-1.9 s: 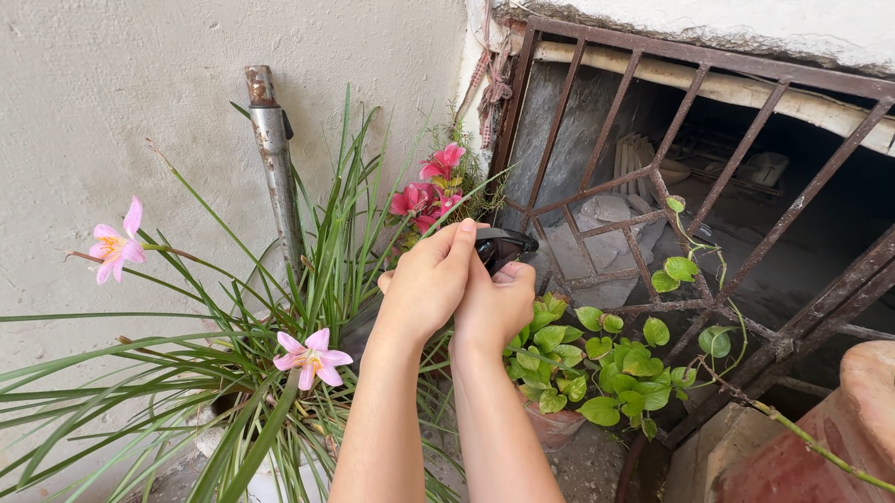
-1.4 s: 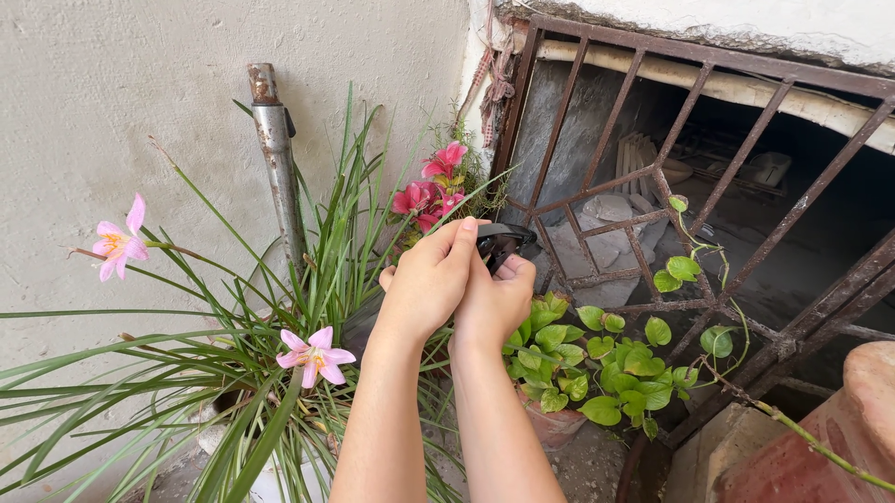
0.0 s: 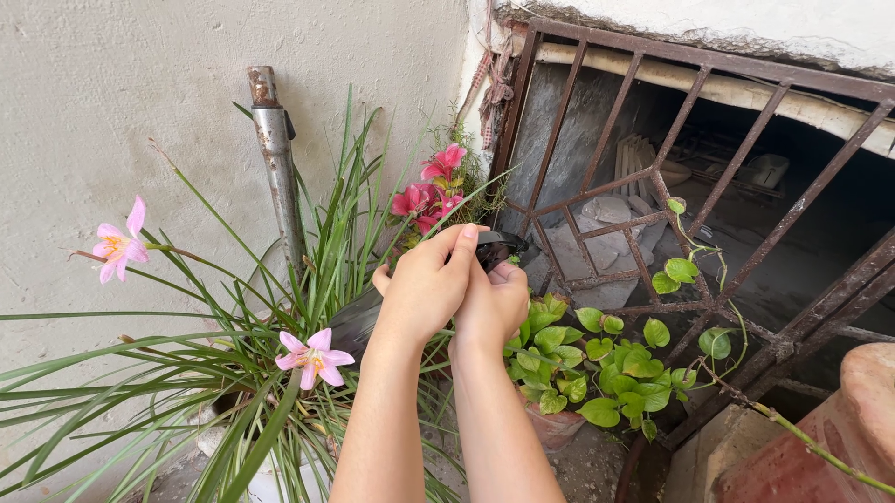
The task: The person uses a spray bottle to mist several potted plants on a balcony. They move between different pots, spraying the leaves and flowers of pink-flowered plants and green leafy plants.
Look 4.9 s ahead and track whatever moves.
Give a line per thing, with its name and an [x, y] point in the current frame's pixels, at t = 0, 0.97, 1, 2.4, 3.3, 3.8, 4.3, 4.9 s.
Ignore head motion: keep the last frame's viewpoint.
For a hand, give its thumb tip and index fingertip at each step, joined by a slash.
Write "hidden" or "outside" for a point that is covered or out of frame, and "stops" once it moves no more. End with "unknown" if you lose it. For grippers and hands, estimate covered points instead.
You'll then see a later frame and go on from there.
dark translucent spray bottle with black trigger: [417, 299] [416, 297] [416, 297] [416, 296] [411, 296] [434, 313] [434, 336] [438, 349]
left hand: [471, 232]/[484, 232] [471, 232]/[483, 233] [472, 232]/[483, 232] [479, 231]/[492, 231] [470, 228]/[483, 230] [489, 247]/[488, 237] [478, 240]/[468, 242] [458, 240]/[469, 249]
right hand: [467, 242]/[487, 260] [469, 245]/[490, 260] [468, 246]/[489, 261] [476, 242]/[491, 260] [465, 243]/[494, 265] [486, 247]/[486, 243] [471, 257]/[478, 262] [459, 264]/[474, 260]

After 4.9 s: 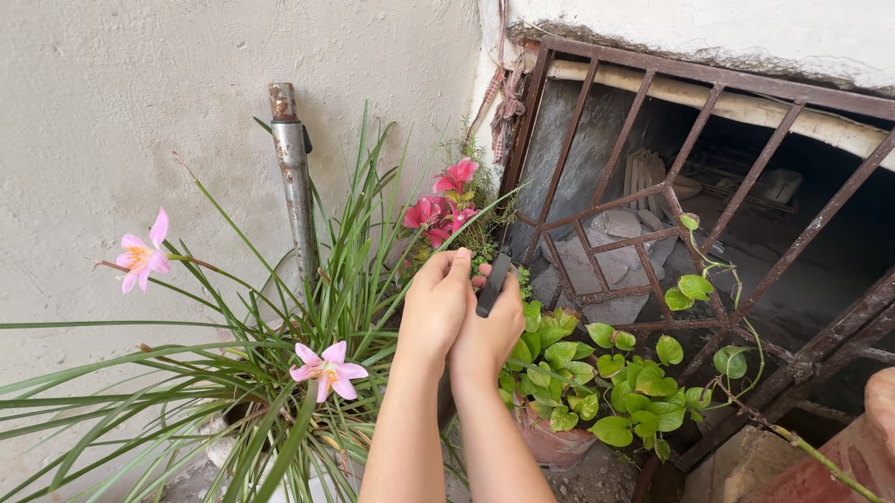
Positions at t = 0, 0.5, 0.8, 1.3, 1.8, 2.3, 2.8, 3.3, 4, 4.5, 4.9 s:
left hand: [465, 253]/[476, 261] [469, 260]/[475, 258] [456, 256]/[464, 250] [458, 256]/[466, 250] [463, 255]/[472, 247] [461, 255]/[470, 246] [458, 253]/[468, 245] stops
right hand: [467, 276]/[481, 272] [458, 281]/[468, 286] [455, 289]/[466, 296] [455, 286]/[467, 293] [458, 278]/[472, 281] [459, 276]/[471, 276] [457, 277]/[471, 277] [456, 274]/[468, 273] [461, 280]/[477, 274] stops

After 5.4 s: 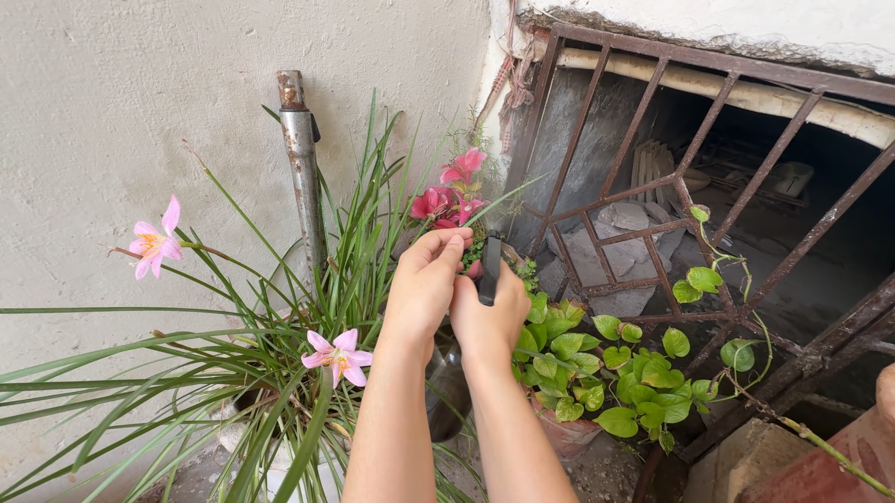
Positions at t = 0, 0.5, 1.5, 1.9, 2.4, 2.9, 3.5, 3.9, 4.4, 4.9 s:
dark translucent spray bottle with black trigger: [449, 359] [450, 360] [448, 359] [449, 360] [448, 359] [448, 360] [444, 363] [453, 363] [469, 358] [472, 375]
left hand: [457, 240]/[471, 232] [457, 240]/[471, 233] [454, 239]/[468, 232] [455, 239]/[468, 231] [453, 240]/[466, 234] [453, 241]/[468, 235] [454, 241]/[469, 235] [448, 248]/[463, 232] [446, 250]/[459, 238] [401, 261]/[416, 247]
right hand: [463, 275]/[473, 278] [464, 276]/[478, 268] [463, 278]/[474, 279] [462, 279]/[470, 281] [463, 272]/[474, 267] [461, 276]/[474, 268] [458, 278]/[472, 282] [469, 276]/[483, 270] [496, 270]/[508, 260] [501, 280]/[510, 262]

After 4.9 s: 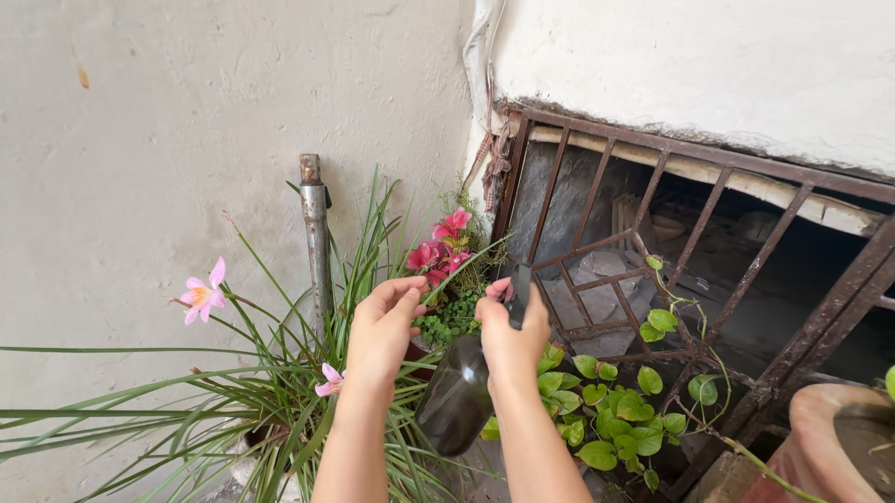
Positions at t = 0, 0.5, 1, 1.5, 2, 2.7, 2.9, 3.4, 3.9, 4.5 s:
dark translucent spray bottle with black trigger: [467, 376] [473, 380] [500, 395] [493, 390] [476, 388] [474, 370] [481, 367] [468, 367] [468, 372] [465, 376]
left hand: [413, 292]/[424, 282] [347, 292]/[362, 281] [412, 337]/[411, 301] [393, 303]/[395, 291] [395, 294]/[399, 280] [462, 274]/[475, 243] [461, 261]/[475, 244] [454, 265]/[466, 253] [465, 272]/[480, 268] [465, 272]/[481, 271]
right hand: [486, 303]/[493, 291] [494, 303]/[501, 289] [500, 311]/[498, 299] [503, 306]/[506, 299] [493, 307]/[496, 301] [499, 291]/[500, 279] [502, 291]/[505, 279] [480, 291]/[483, 282] [476, 298]/[479, 291] [474, 296]/[480, 286]

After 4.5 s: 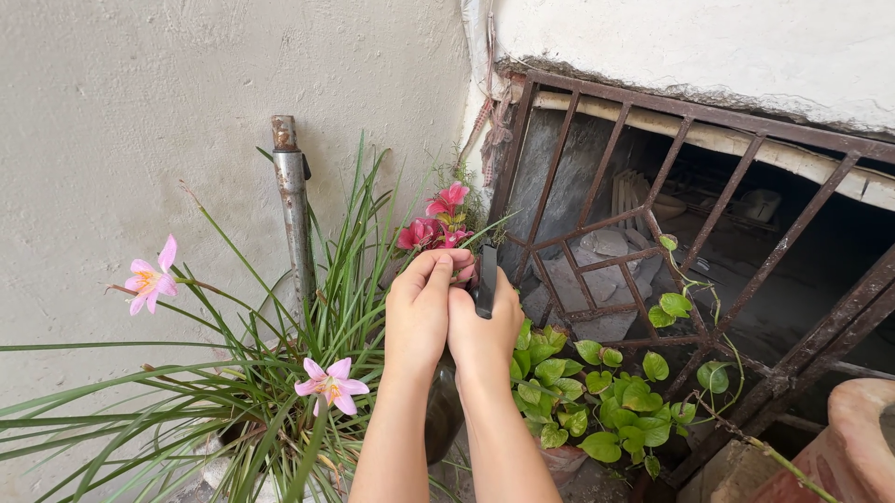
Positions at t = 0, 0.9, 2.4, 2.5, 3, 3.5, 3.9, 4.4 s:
dark translucent spray bottle with black trigger: [446, 377] [584, 391] outside outside outside hidden hidden hidden
left hand: [446, 257]/[465, 255] [592, 250]/[554, 213] outside outside outside unknown
right hand: [457, 284]/[463, 272] [596, 271]/[589, 259] outside outside outside unknown

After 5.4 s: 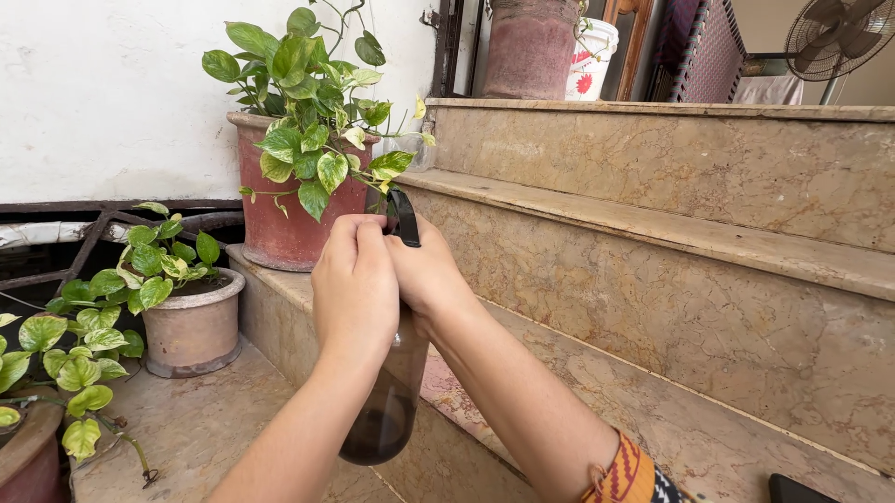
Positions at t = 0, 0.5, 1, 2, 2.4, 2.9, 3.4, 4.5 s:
dark translucent spray bottle with black trigger: [396, 349] [392, 346] [343, 330] [420, 309] [436, 302] [436, 305] [437, 311] [433, 313]
left hand: [363, 224]/[376, 224] [360, 225]/[374, 225] [310, 215]/[333, 215] [456, 257]/[397, 204] [469, 265]/[412, 213] [459, 259]/[408, 216] [455, 261]/[403, 219] [452, 263]/[396, 224]
right hand: [368, 229]/[363, 230] [368, 233]/[365, 225] [327, 226]/[324, 218] [407, 246]/[403, 223] [416, 243]/[409, 227] [408, 252]/[404, 236] [408, 256]/[402, 234] [405, 257]/[408, 245]

